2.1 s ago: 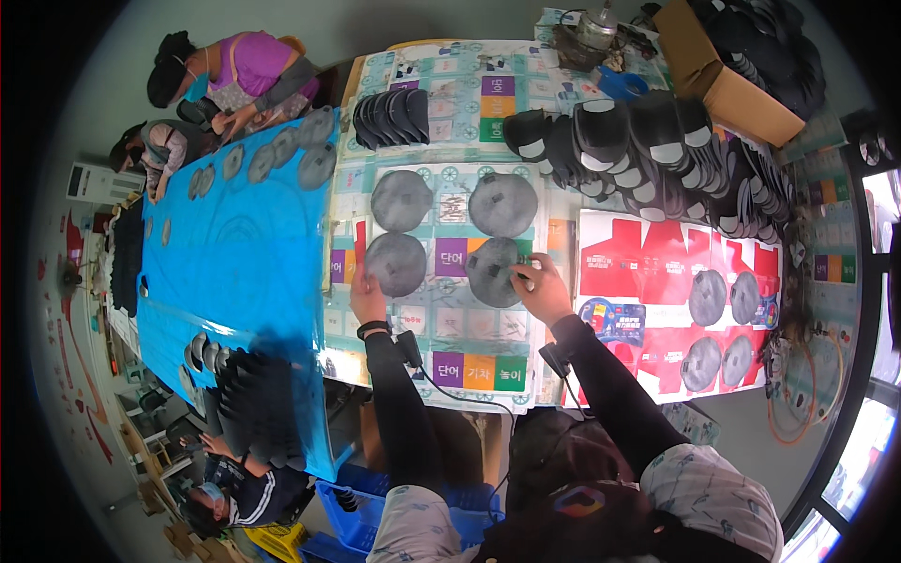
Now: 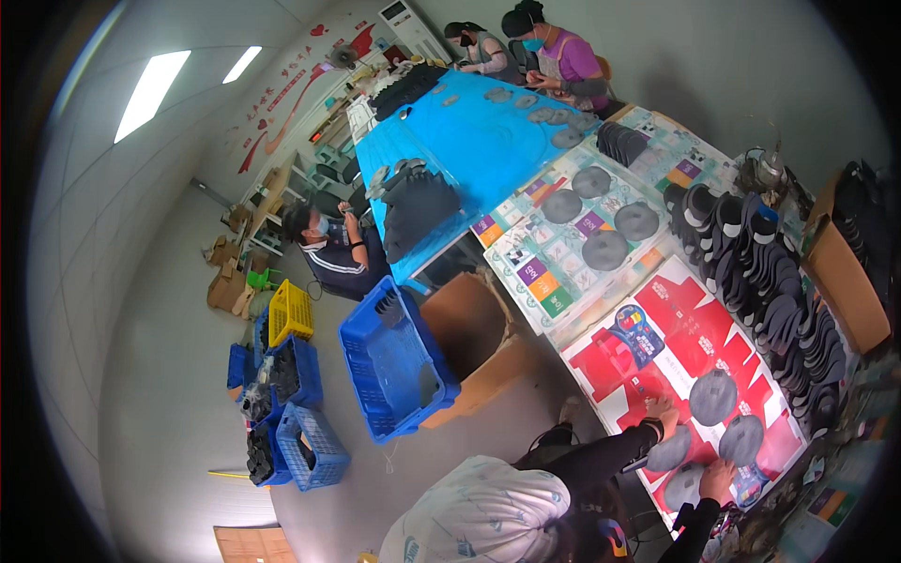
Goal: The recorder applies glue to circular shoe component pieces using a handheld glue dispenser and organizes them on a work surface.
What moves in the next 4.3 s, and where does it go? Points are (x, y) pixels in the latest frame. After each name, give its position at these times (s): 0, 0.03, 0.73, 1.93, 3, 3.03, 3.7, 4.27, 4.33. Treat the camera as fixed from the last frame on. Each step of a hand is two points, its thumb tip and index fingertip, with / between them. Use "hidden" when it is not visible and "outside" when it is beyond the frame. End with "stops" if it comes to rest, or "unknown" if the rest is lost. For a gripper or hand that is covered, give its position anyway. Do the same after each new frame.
grey round shoe piece: (667, 448) (668, 447) (632, 409) (527, 266) (529, 231) stops
grey round shoe piece: (684, 487) (685, 487) (686, 491) (626, 355) (569, 277) stops
left hand: (670, 423)/(670, 414) (670, 425)/(670, 416) (631, 407)/(627, 400) (516, 258)/(515, 251) (507, 246)/(503, 237) (509, 250)/(504, 240) (713, 376)/(725, 365) (714, 367)/(719, 361) (714, 366)/(721, 360)
right hand: (717, 467)/(720, 466) (716, 467)/(719, 467) (712, 474)/(716, 469) (631, 358)/(636, 356) (588, 307)/(598, 298) (595, 311)/(607, 303) (750, 436)/(758, 425) (737, 421)/(740, 412) (737, 420)/(740, 413)

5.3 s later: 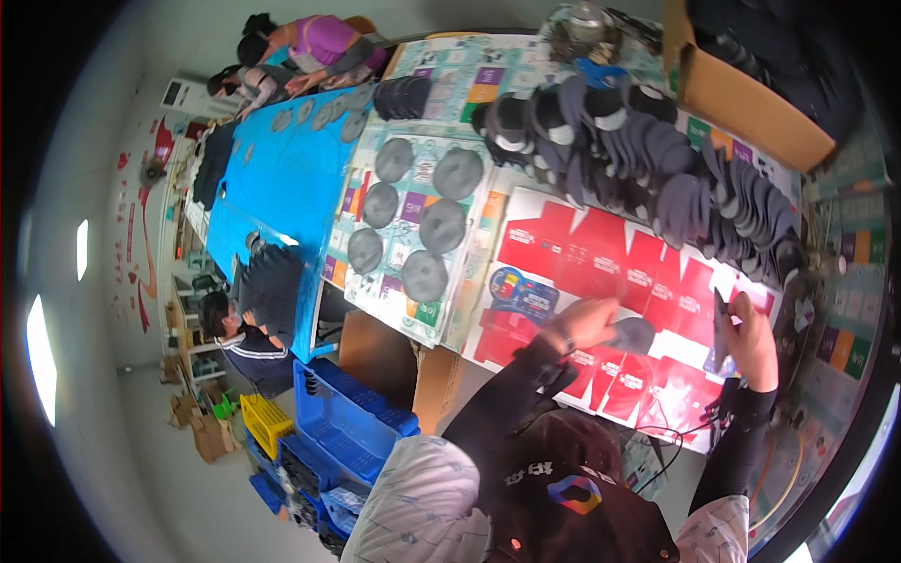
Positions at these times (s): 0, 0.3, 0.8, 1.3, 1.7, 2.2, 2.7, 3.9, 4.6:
grey round shoe piece: (365, 251) (365, 251) (365, 251) (365, 251) (365, 251) (363, 245) (346, 316) (289, 166) (289, 166)
grey round shoe piece: (424, 276) (424, 276) (424, 276) (424, 276) (424, 276) (422, 269) (395, 305) (259, 240) (259, 240)
grey round shoe piece: (629, 335) (430, 294) (399, 239) (389, 246) (389, 246) (397, 237) (372, 290) (284, 209) (284, 209)
grey round shoe piece: (719, 331) (504, 242) (399, 179) (384, 194) (384, 194) (404, 188) (359, 239) (309, 176) (309, 176)
grey round shoe piece: (394, 159) (394, 159) (394, 159) (394, 159) (394, 159) (388, 159) (331, 231) (273, 174) (273, 174)
grey round shoe piece: (458, 173) (458, 173) (458, 173) (458, 173) (458, 173) (453, 165) (381, 198) (316, 176) (316, 176)
grey round shoe piece: (379, 205) (379, 205) (379, 205) (379, 205) (379, 205) (377, 200) (339, 270) (276, 195) (276, 195)
grey round shoe piece: (442, 225) (442, 225) (442, 225) (442, 225) (442, 225) (438, 217) (384, 253) (262, 228) (262, 228)
teal printed poster board: (408, 232) (408, 232) (408, 232) (408, 232) (408, 232) (409, 226) (371, 271) (301, 196) (301, 196)
left hand: (612, 329)/(608, 318) (412, 309)/(411, 290) (394, 262)/(390, 253) (387, 275)/(381, 267) (404, 309)/(401, 308) (389, 282)/(396, 281) (395, 339)/(391, 330) (353, 230)/(351, 220) (451, 361)/(465, 350)
right hand: (727, 321)/(734, 315) (524, 239)/(532, 228) (436, 172)/(443, 163) (422, 191)/(424, 176) (454, 245)/(448, 236) (576, 323)/(573, 312) (576, 323)/(572, 312) (429, 304)/(429, 300) (592, 465)/(593, 454)

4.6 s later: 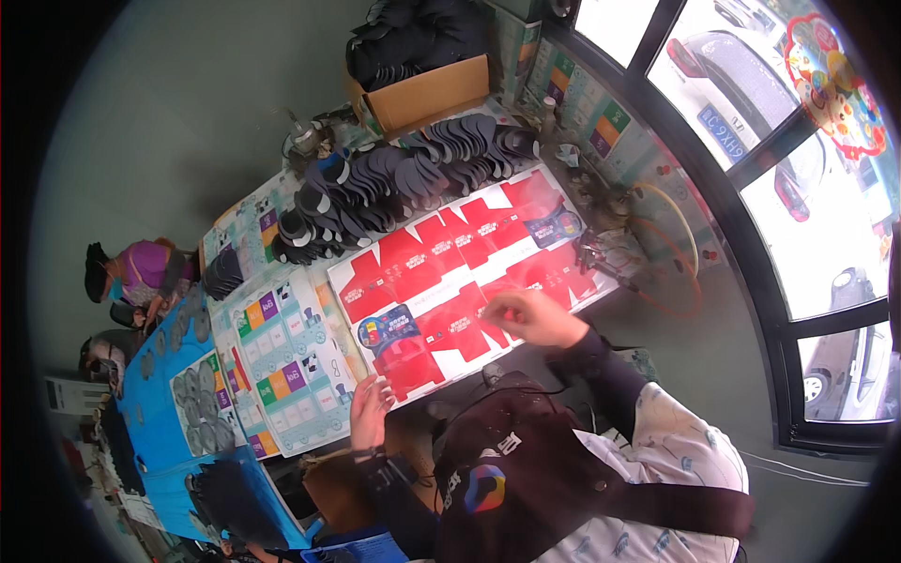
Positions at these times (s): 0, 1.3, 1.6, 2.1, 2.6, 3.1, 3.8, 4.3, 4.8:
bunch of curved dark shoe pieces: (420, 177) (420, 177) (420, 177) (423, 154) (410, 156) (407, 161) (386, 165) hidden hidden
left hand: (372, 390)/(375, 378) (319, 439)/(310, 432) (355, 318)/(335, 302) (395, 158)/(390, 148) (387, 157)/(383, 153) (382, 148)/(379, 154) (373, 181)/(358, 171) (283, 510)/(281, 527) (292, 547)/(301, 543)
right hand: (499, 325)/(491, 318) (400, 302)/(401, 295) (445, 236)/(481, 207) (415, 216)/(445, 176) (421, 202)/(433, 168) (424, 196)/(434, 163) (421, 211)/(441, 171) (387, 293)/(383, 282) (252, 464)/(251, 457)

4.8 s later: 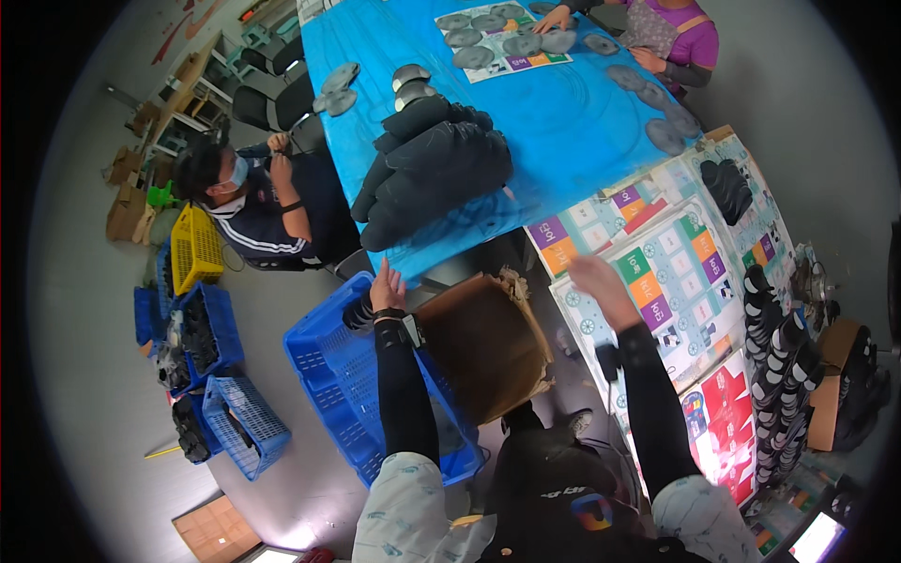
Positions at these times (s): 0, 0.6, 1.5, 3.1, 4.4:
long stack of black shoe pieces: (436, 183) (455, 169) (435, 182) (459, 159) (440, 177)
left hand: (381, 260)/(382, 262) (375, 242)/(369, 251) (372, 246)/(373, 247) (405, 210)/(396, 204) (387, 233)/(394, 225)
right hand: (579, 276)/(575, 262) (517, 172)/(524, 155) (498, 183)/(495, 165) (555, 146)/(549, 151) (500, 184)/(493, 168)

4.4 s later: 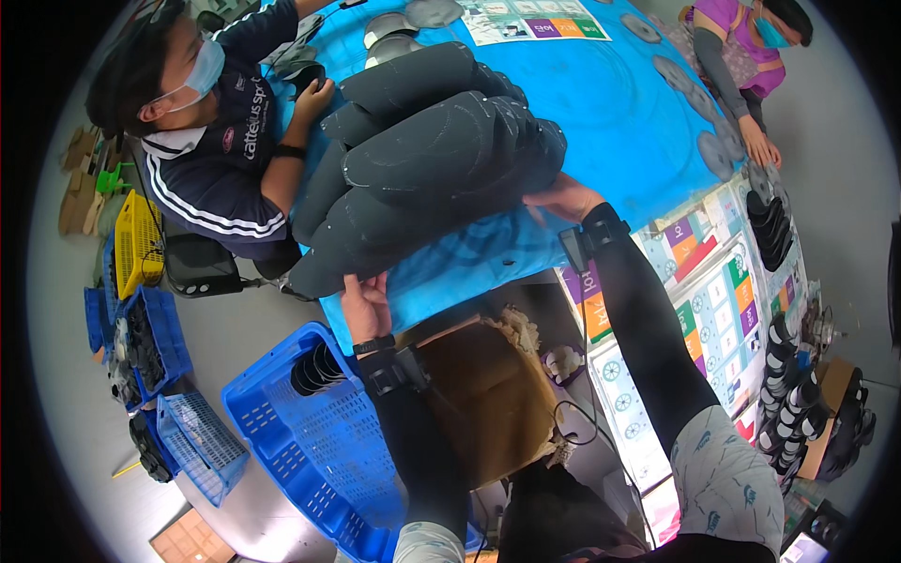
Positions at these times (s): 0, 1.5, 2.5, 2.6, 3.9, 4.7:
long stack of black shoe pieces: (429, 183) (606, 296) (739, 456) (738, 456) (733, 482) (720, 479)
left hand: (345, 268)/(354, 253) (429, 353)/(443, 317) (652, 490)/(656, 465) (654, 489)/(658, 465) (666, 508)/(672, 491) (663, 511)/(664, 495)
right hand: (525, 203)/(510, 173) (643, 318)/(632, 276) (748, 440)/(747, 416) (747, 439)/(746, 416) (744, 463)/(746, 444) (735, 455)/(739, 427)

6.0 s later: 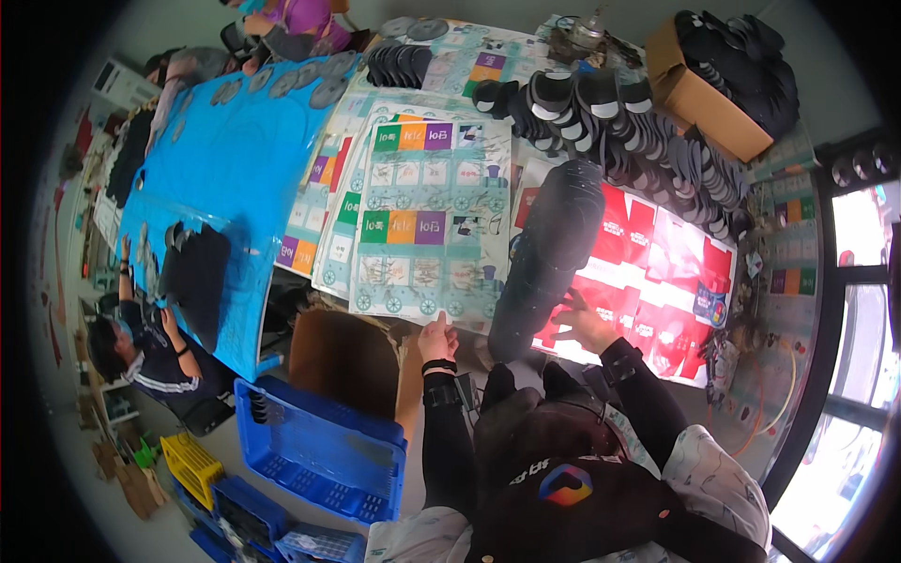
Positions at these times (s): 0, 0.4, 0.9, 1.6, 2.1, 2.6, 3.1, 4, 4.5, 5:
teal printed poster board: (431, 221) (428, 219) (414, 208) stops
small stack of black shoe pieces: hidden hidden hidden (572, 218) (582, 237) (653, 351) (576, 352) (634, 321) stops
left hand: (440, 313)/(441, 320) (423, 305)/(426, 315) (400, 292)/(411, 310) (587, 258)/(524, 206) (605, 266)/(550, 217) (645, 365)/(634, 363) (574, 347)/(565, 348) (627, 320)/(617, 308) (625, 319)/(620, 309) (630, 319)/(624, 311)
right hand: (555, 320)/(560, 286) (518, 324)/(547, 299) (524, 319)/(559, 297) (688, 397)/(691, 389) (685, 404)/(687, 395) (661, 365)/(666, 356) (699, 365)/(712, 356) (695, 366)/(691, 354) (697, 343)/(691, 342) (695, 350)/(691, 342)

